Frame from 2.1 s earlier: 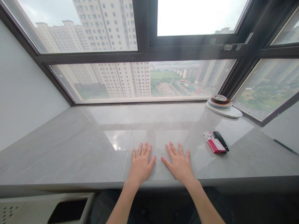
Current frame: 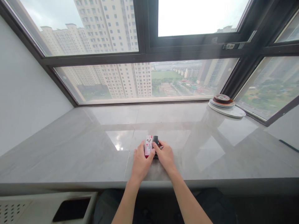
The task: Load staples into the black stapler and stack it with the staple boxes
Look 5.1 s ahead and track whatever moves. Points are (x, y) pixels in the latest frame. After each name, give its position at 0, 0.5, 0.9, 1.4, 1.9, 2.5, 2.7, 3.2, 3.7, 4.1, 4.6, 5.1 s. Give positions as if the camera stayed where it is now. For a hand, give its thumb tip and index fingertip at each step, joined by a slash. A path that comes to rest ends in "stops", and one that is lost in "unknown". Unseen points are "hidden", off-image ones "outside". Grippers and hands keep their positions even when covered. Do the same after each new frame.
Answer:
black stapler: (156, 146) (167, 152) (165, 152) (165, 152) (161, 151) (165, 151) (166, 151) (166, 151) (166, 149) stops
pink staple box: (148, 150) (131, 144) (119, 145) (118, 154) stops
pink staple box: hidden (134, 143) (126, 141) stops
pink staple box: hidden (147, 152) (147, 152) (148, 151) (157, 163) (154, 162) (157, 163) (164, 163) (153, 163) (154, 162) (159, 164) (160, 162)
left hand: (153, 150)/(146, 141) (136, 144)/(130, 139) (124, 144)/(120, 143) (150, 150)/(147, 143) (162, 170)/(162, 156) (150, 168)/(153, 160) (153, 169)/(154, 161) (151, 168)/(152, 161) (151, 168)/(151, 159) (151, 168)/(151, 160) (150, 160)/(149, 166) (155, 159)/(156, 156)
right hand: (157, 143)/(156, 142) (166, 148)/(167, 145) (165, 148)/(166, 146) (162, 150)/(167, 143) (160, 152)/(158, 146) (185, 148)/(181, 153) (167, 157)/(168, 166) (168, 154)/(169, 156) (150, 150)/(150, 151) (154, 164)/(154, 166) (167, 161)/(171, 167) (173, 146)/(173, 143)

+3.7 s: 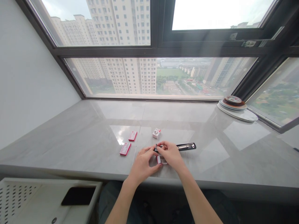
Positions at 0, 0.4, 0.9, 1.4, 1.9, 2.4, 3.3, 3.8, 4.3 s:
black stapler: (175, 147) (173, 148) (173, 148) (173, 147) (163, 146) (168, 144) (165, 145) (133, 143) (132, 144)
pink staple box: (162, 160) (162, 160) (168, 161) (169, 160) (170, 161) (130, 150) hidden hidden hidden
small white staple box: (156, 133) (156, 133) (156, 133) (156, 133) (156, 133) (156, 133) (154, 139) (127, 138) (126, 137)
left hand: (159, 165)/(160, 157) (159, 165)/(159, 157) (158, 157)/(158, 163) (164, 156)/(164, 153) (171, 164)/(170, 157) (136, 149)/(133, 148) (156, 147)/(158, 138) (128, 145)/(130, 139) (125, 142)/(128, 136)
right hand: (158, 148)/(158, 148) (163, 161)/(163, 163) (176, 159)/(179, 166) (183, 145)/(182, 142) (165, 148)/(165, 145) (170, 145)/(172, 144) (164, 145)/(162, 148) (133, 146)/(132, 145) (134, 146)/(135, 142)

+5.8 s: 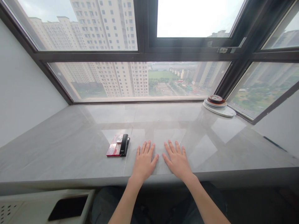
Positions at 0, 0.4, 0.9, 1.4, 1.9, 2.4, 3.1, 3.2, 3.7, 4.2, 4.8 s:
black stapler: (125, 145) (125, 145) (125, 145) (125, 145) (125, 145) (125, 145) (125, 145) (125, 145) (125, 145) (125, 145) (155, 141)

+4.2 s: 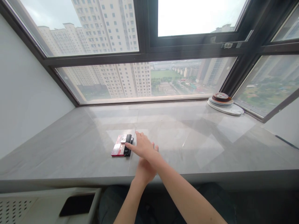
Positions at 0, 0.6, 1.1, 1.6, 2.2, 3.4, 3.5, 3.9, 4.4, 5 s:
black stapler: (128, 145) (159, 141) (167, 139) (167, 139) (167, 139) (167, 139) (167, 139) (167, 143) (168, 145) (167, 146)
pink staple box: (121, 150) (121, 150) (121, 150) (136, 153) (169, 152) (168, 155) (168, 155) (166, 156) stops
left hand: (158, 158)/(160, 146) (160, 157)/(160, 148) (160, 154)/(156, 142) (137, 157)/(137, 149) (158, 158)/(158, 144) (159, 151)/(160, 148) (155, 148)/(154, 144) (156, 150)/(156, 145) (156, 152)/(156, 147) (157, 152)/(156, 146)
right hand: (129, 145)/(136, 133) (157, 142)/(154, 136) (184, 131)/(177, 129) (175, 157)/(172, 155) (175, 149)/(178, 152) (169, 158)/(168, 152) (167, 158)/(167, 152) (163, 148)/(161, 147) (161, 148)/(160, 145) (161, 147)/(164, 148)

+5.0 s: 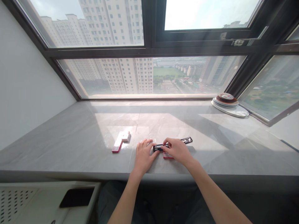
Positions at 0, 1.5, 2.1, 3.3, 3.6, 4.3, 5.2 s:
black stapler: (169, 145) (170, 144) (170, 145) (173, 140) (178, 143) (171, 147) (170, 148)
pink staple box: (117, 146) (117, 146) (117, 146) (117, 146) (117, 146) (118, 146) (164, 152)
pink staple box: (168, 156) (168, 156) (168, 156) (172, 158) (155, 152) (165, 155) (165, 155)
left hand: (158, 151)/(158, 145) (157, 149)/(158, 146) (158, 151)/(156, 146) (162, 160)/(178, 158) (156, 159)/(160, 145) (123, 145)/(113, 140) (169, 162)/(169, 147)
right hand: (163, 146)/(166, 147) (160, 148)/(159, 146) (165, 148)/(165, 149) (172, 139)/(174, 138) (178, 142)/(175, 142) (171, 146)/(172, 142) (170, 147)/(167, 148)

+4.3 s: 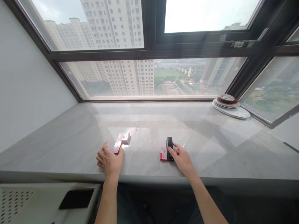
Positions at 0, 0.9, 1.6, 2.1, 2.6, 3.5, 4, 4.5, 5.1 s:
black stapler: (170, 149) (169, 150) (168, 150) (168, 150) (168, 150) (167, 149) (212, 142) (223, 141) (223, 141)
pink staple box: (117, 147) (163, 154) (162, 154) hidden hidden hidden hidden hidden hidden
pink staple box: (121, 138) (121, 138) (120, 149) (163, 153) (163, 154) (161, 153) (208, 145) (218, 145) (218, 145)
small white staple box: (126, 138) (126, 138) (126, 138) (126, 138) (132, 139) (160, 143) (201, 136) (212, 135) (211, 136)
left hand: (122, 147)/(112, 142) (168, 165)/(168, 149) (122, 154)/(120, 145) (166, 161)/(162, 147) (139, 139)/(138, 136) (156, 140)/(158, 143) (201, 135)/(198, 137) (209, 137)/(204, 134) (156, 152)/(155, 142)
right hand: (170, 148)/(172, 143) (169, 149)/(166, 150) (168, 149)/(166, 149) (168, 149)/(166, 149) (172, 155)/(175, 146) (164, 163)/(164, 148) (207, 153)/(208, 148) (226, 151)/(230, 141) (166, 153)/(167, 141)

